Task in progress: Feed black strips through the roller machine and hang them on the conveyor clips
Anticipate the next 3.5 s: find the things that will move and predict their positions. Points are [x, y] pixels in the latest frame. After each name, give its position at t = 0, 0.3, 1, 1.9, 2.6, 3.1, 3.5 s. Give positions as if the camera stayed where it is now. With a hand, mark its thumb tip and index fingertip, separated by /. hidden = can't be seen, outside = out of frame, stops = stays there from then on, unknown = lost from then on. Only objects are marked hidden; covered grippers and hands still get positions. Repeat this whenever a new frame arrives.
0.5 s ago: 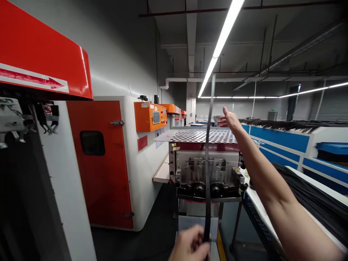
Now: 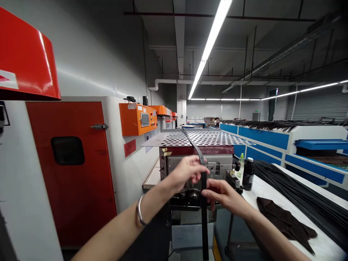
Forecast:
black strip: [203, 181] [206, 128] [203, 129] [202, 139] [202, 171] [202, 175] [204, 187]
left hand: [209, 167]/[209, 163] [211, 107]/[209, 109] [208, 116]/[209, 115] [207, 135]/[205, 136] [199, 169]/[199, 174] outside outside
right hand: [203, 192]/[204, 195] [205, 142]/[207, 145] [201, 148]/[204, 150] [203, 155]/[206, 158] [211, 222]/[213, 224] [207, 225]/[207, 225] [214, 258]/outside

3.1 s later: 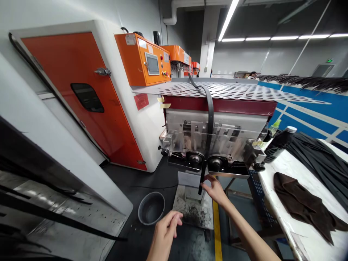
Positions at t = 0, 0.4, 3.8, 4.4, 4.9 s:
black strip: [209, 138] [208, 150] [198, 195] outside hidden
left hand: [181, 213]/[184, 217] [199, 219]/[199, 217] unknown
right hand: [202, 183]/[203, 183] [202, 208]/[206, 211] [199, 190]/[201, 192] outside unknown

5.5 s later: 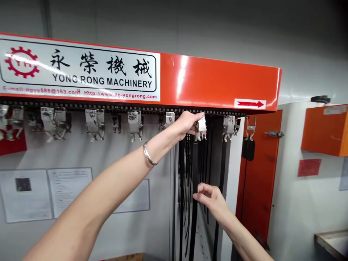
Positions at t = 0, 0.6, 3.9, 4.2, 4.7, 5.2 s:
right hand: [194, 193]/[200, 198] [194, 180]/[200, 184] unknown

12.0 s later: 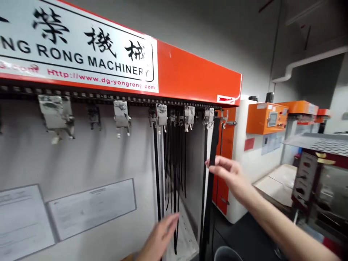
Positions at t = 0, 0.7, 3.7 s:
black strip: [210, 185] [191, 174] hidden
right hand: [211, 166]/[215, 169] [188, 164]/[194, 167] unknown

